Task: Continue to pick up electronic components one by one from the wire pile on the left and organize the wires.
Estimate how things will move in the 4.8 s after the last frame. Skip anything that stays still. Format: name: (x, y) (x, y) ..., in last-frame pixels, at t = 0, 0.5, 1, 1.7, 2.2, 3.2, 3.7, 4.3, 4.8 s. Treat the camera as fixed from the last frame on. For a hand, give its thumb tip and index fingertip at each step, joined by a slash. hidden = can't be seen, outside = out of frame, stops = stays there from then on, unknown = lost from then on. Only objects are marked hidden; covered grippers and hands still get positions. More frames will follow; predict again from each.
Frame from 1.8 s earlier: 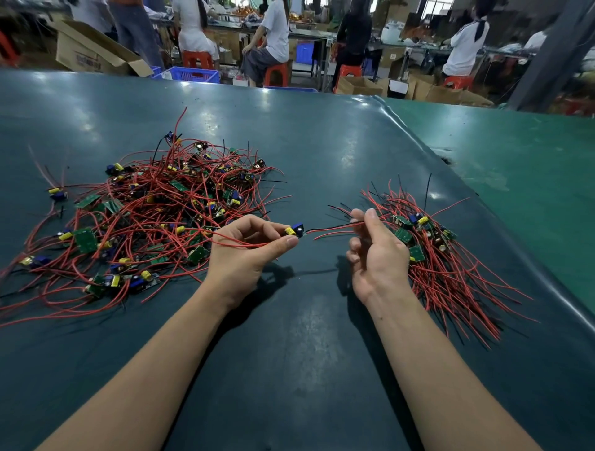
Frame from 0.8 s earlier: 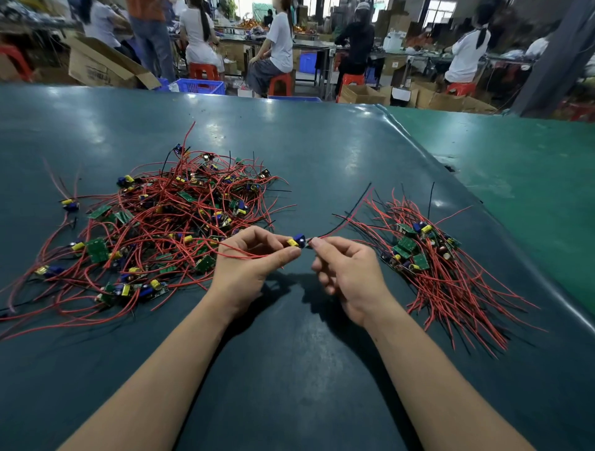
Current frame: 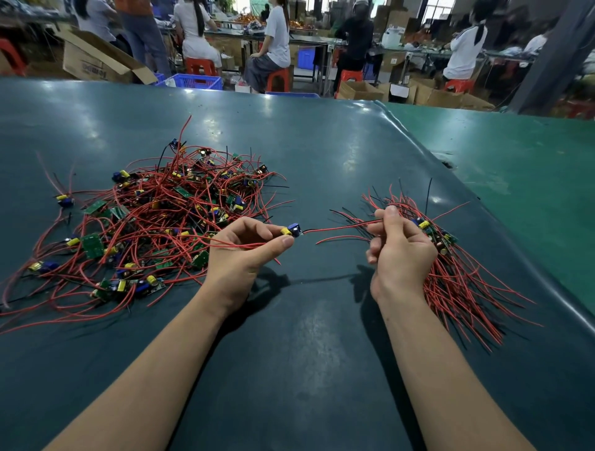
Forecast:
small green circuit board with red and black wires: (292, 231) (280, 246) (292, 268) (287, 277) (279, 278) (284, 269) (286, 273) (283, 280) (285, 279)
left hand: (287, 243)/(267, 238) (276, 221)/(297, 241) (302, 247)/(315, 267) (308, 261)/(304, 285) (298, 262)/(299, 285) (298, 253)/(302, 274) (302, 256)/(302, 278) (302, 265)/(299, 291) (303, 264)/(302, 288)
right hand: (391, 209)/(377, 217) (316, 227)/(302, 244) (303, 240)/(293, 245) (335, 224)/(324, 229) (335, 220)/(333, 219) (312, 234)/(296, 242) (307, 232)/(301, 238) (339, 221)/(341, 224) (344, 221)/(353, 235)

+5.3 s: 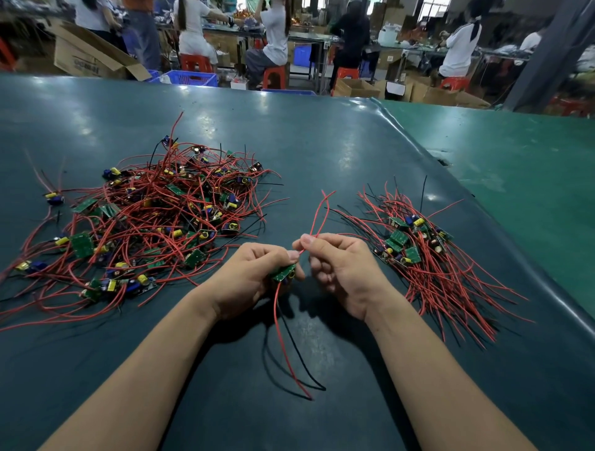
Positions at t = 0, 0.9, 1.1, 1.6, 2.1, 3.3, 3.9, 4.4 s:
small green circuit board with red and black wires: (284, 272) (284, 254) (289, 257) (424, 230) (437, 236) stops
small green circuit board with red and black wires: hidden hidden hidden hidden hidden (301, 238) (292, 236) (288, 234)
left hand: (298, 255)/(303, 278) (289, 241)/(304, 237) (290, 241)/(303, 242) (240, 211)/(255, 217) (203, 227)/(182, 216) (281, 240)/(298, 249) (291, 240)/(291, 222) (288, 239)/(287, 233)
right hand: (300, 237)/(295, 248) (277, 267)/(291, 277) (278, 265)/(281, 265) (388, 215)/(386, 212) (349, 223)/(347, 221) (307, 239)/(293, 231) (298, 245)/(300, 235) (320, 220)/(321, 225)

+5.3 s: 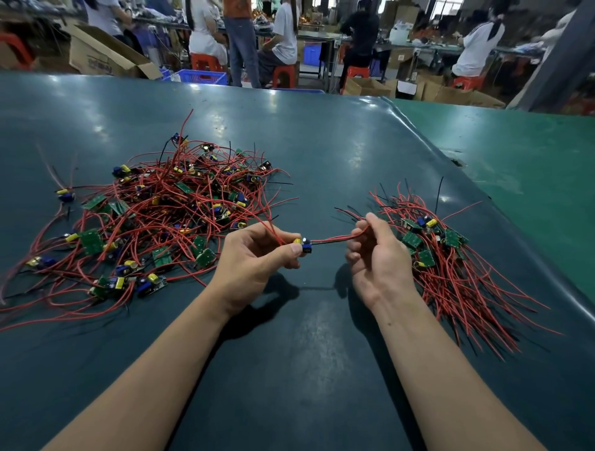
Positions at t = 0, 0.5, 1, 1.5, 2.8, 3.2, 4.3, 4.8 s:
small green circuit board with red and black wires: (302, 245) (292, 232) (301, 241) (283, 228) (261, 209) (276, 244) (289, 273) (287, 256)
left hand: (297, 248)/(297, 241) (290, 237)/(287, 232) (300, 246)/(295, 240) (285, 234)/(275, 230) (252, 207)/(259, 209) (280, 220)/(292, 232) (306, 258)/(304, 277) (298, 236)/(305, 253)
right hand: (365, 214)/(357, 223) (392, 204)/(367, 212) (320, 226)/(315, 231) (395, 205)/(377, 210) (354, 220)/(340, 228) (317, 226)/(298, 238) (349, 216)/(340, 220) (325, 217)/(303, 236)

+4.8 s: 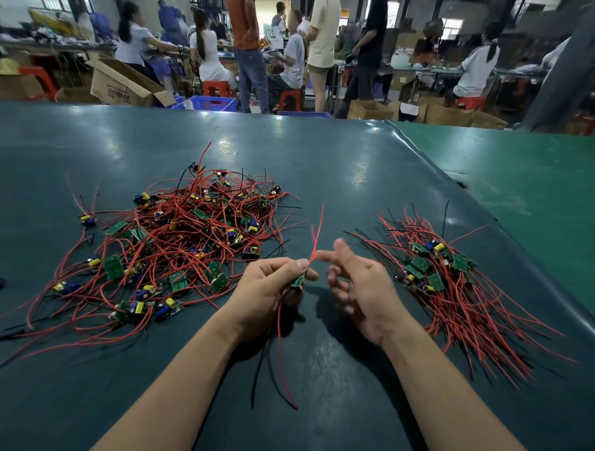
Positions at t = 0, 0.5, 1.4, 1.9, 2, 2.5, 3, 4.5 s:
small green circuit board with red and black wires: (298, 282) (302, 287) (293, 306) (299, 285) (320, 261) (438, 263) (418, 265) (418, 265)
left hand: (309, 261)/(315, 278) (315, 270)/(319, 288) (319, 293)/(313, 309) (312, 264)/(320, 264) (295, 244)/(304, 255) (251, 233)/(255, 244) (217, 247)/(211, 249) (307, 262)/(305, 253)
right hand: (334, 243)/(313, 261) (315, 263)/(312, 269) (385, 237)/(380, 240) (300, 283)/(306, 292) (313, 264)/(318, 273) (406, 252)/(399, 250) (367, 248)/(359, 249) (321, 258)/(315, 254)

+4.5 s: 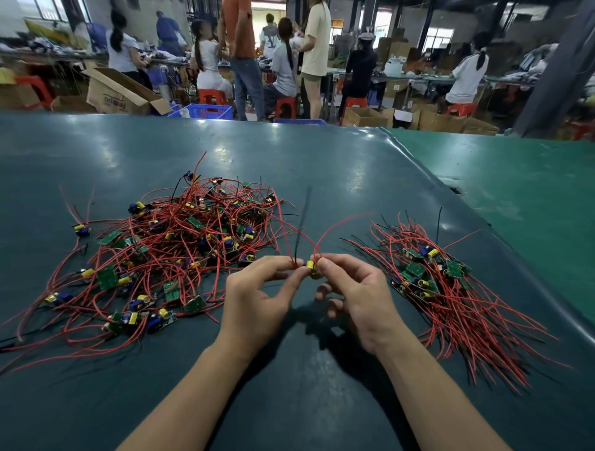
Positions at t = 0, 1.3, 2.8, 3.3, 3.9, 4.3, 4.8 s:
small green circuit board with red and black wires: (313, 267) (290, 271) (297, 305) (294, 309) (300, 260) (311, 264) (295, 261)
left hand: (303, 270)/(300, 261) (294, 259)/(309, 263) (308, 292)/(311, 303) (308, 299)/(307, 309) (290, 260)/(289, 252) (310, 272)/(312, 272) (295, 263)/(292, 268)
right hand: (316, 265)/(311, 261) (318, 261)/(310, 258) (354, 243)/(347, 256) (360, 241)/(370, 268) (307, 264)/(296, 254) (314, 258)/(310, 261) (357, 239)/(348, 252)

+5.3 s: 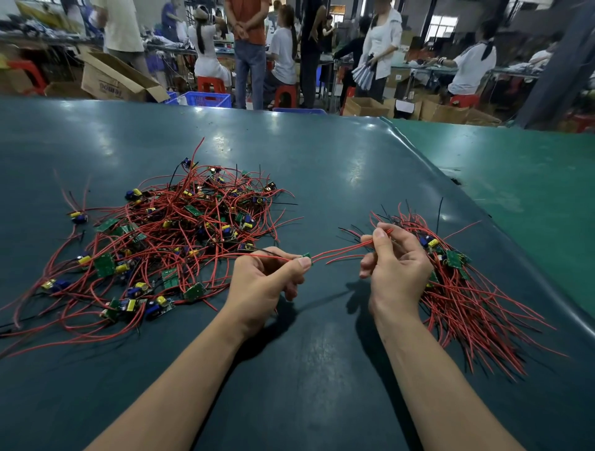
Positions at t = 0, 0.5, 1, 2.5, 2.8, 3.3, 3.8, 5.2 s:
small green circuit board with red and black wires: (306, 258) (298, 248) (308, 257) (315, 253) (340, 242) (405, 255) (402, 245) (422, 256)
left hand: (308, 261)/(305, 269) (306, 252)/(300, 258) (316, 262)/(306, 264) (291, 245)/(302, 243) (238, 216)/(243, 219) (278, 244)/(285, 249) (279, 256)/(282, 252) (251, 248)/(244, 245)
right hand: (379, 231)/(378, 227) (390, 223)/(369, 236) (333, 239)/(322, 246) (314, 260)/(305, 260) (337, 245)/(334, 248) (410, 255)/(403, 256) (404, 245)/(410, 250) (354, 241)/(346, 257)

